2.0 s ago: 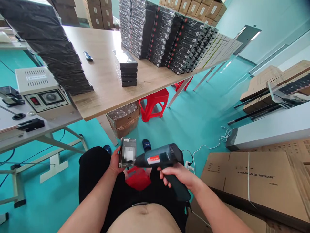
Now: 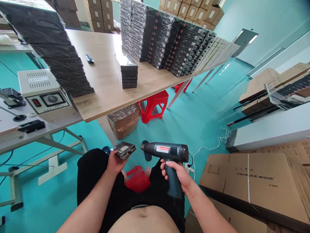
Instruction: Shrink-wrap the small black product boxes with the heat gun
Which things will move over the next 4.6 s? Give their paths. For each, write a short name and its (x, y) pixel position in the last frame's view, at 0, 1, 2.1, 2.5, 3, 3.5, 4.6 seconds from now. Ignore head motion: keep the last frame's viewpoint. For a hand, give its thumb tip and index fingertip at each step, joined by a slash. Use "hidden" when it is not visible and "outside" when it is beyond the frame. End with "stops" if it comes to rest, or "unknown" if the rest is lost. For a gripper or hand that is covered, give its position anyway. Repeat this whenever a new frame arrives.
dark blue heat gun: (169, 151) (171, 160) (171, 155) (172, 154) (175, 158) (172, 155) (159, 152)
small black product box: (124, 151) (126, 152) (132, 161) (133, 164) (135, 157) (136, 156) (129, 162)
right hand: (167, 161)/(163, 160) (171, 172)/(166, 171) (171, 166)/(165, 165) (173, 165)/(166, 163) (176, 170)/(170, 170) (171, 169)/(166, 169) (160, 167)/(155, 166)

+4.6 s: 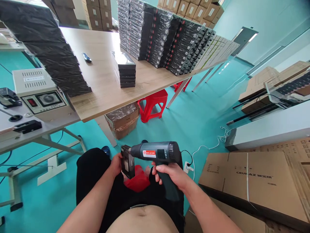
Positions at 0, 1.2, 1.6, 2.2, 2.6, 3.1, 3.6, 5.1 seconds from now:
dark blue heat gun: (157, 152) (154, 170) (160, 170) (174, 157) (167, 161) (159, 158) (169, 154) (164, 147)
small black product box: (127, 162) hidden (121, 153) (131, 158) (136, 156) (131, 158) (134, 155) (130, 162)
right hand: (158, 167)/(153, 166) (155, 186)/(151, 187) (166, 187)/(160, 184) (175, 168)/(170, 168) (168, 176)/(163, 174) (160, 173)/(156, 173) (167, 164)/(163, 164) (164, 161)/(159, 160)

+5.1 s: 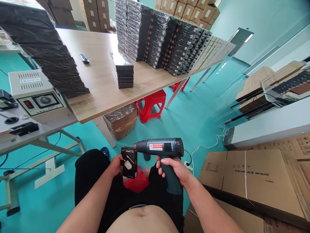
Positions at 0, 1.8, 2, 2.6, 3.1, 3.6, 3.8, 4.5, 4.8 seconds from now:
dark blue heat gun: (162, 147) (156, 153) (150, 160) (149, 160) (148, 162) (173, 162) (173, 155) (158, 161) (166, 157)
small black product box: (129, 162) (124, 150) (123, 149) (118, 146) (116, 145) (119, 150) (121, 152) (119, 156) (121, 152)
left hand: (124, 159)/(124, 157) (121, 152)/(121, 151) (120, 152)/(119, 152) (116, 150)/(115, 149) (114, 150)/(113, 148) unknown
right hand: (162, 161)/(157, 159) (155, 167)/(151, 166) (149, 173)/(146, 172) (146, 174)/(143, 178) (149, 177)/(146, 179) (175, 174)/(168, 173) (175, 164)/(169, 163) (162, 176)/(157, 175) (168, 169)/(162, 169)

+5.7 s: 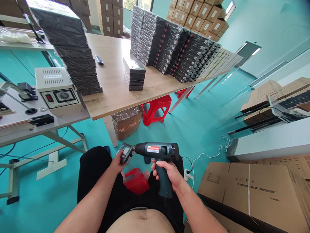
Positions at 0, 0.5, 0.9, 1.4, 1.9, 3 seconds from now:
dark blue heat gun: (159, 151) (172, 156) (177, 158) (156, 157) (172, 159) (160, 156)
small black product box: (126, 153) (127, 154) (131, 154) (126, 160) (127, 161) (133, 155)
left hand: (125, 150)/(125, 151) (125, 150)/(126, 151) (128, 153)/(127, 148) (123, 152)/(126, 151) (125, 148)/(133, 152) (129, 159)/(134, 153)
right hand: (157, 161)/(154, 160) (171, 163)/(167, 163) (176, 166)/(172, 165) (159, 173)/(154, 171) (173, 171)/(168, 170) (157, 171)/(154, 171)

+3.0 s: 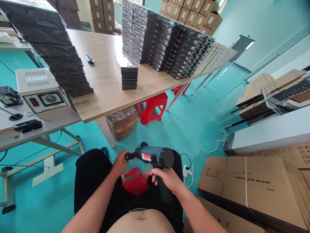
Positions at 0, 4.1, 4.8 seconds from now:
dark blue heat gun: (156, 157) (175, 151) (175, 162)
small black product box: (130, 156) (126, 57) (126, 57)
small black product box: (30, 10) (128, 150) (138, 160)
left hand: (127, 160)/(131, 154) (132, 152)/(130, 148) (139, 165)/(137, 160)
right hand: (154, 172)/(150, 172) (176, 159)/(171, 159) (177, 175)/(171, 174)

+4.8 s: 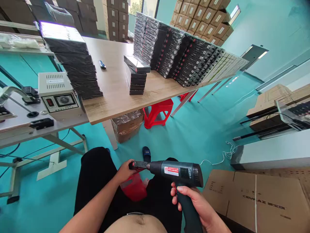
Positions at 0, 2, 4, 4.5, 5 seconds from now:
dark blue heat gun: (177, 172) (179, 177) (155, 163) (160, 174) (162, 174)
small black product box: (139, 166) (124, 161) hidden hidden hidden
left hand: (140, 171)/(138, 165) (122, 154)/(127, 154) unknown
right hand: (178, 186)/(172, 185) (186, 196)/(176, 193) (156, 175)/(153, 175) (162, 194)/(157, 191) (162, 193)/(157, 190)

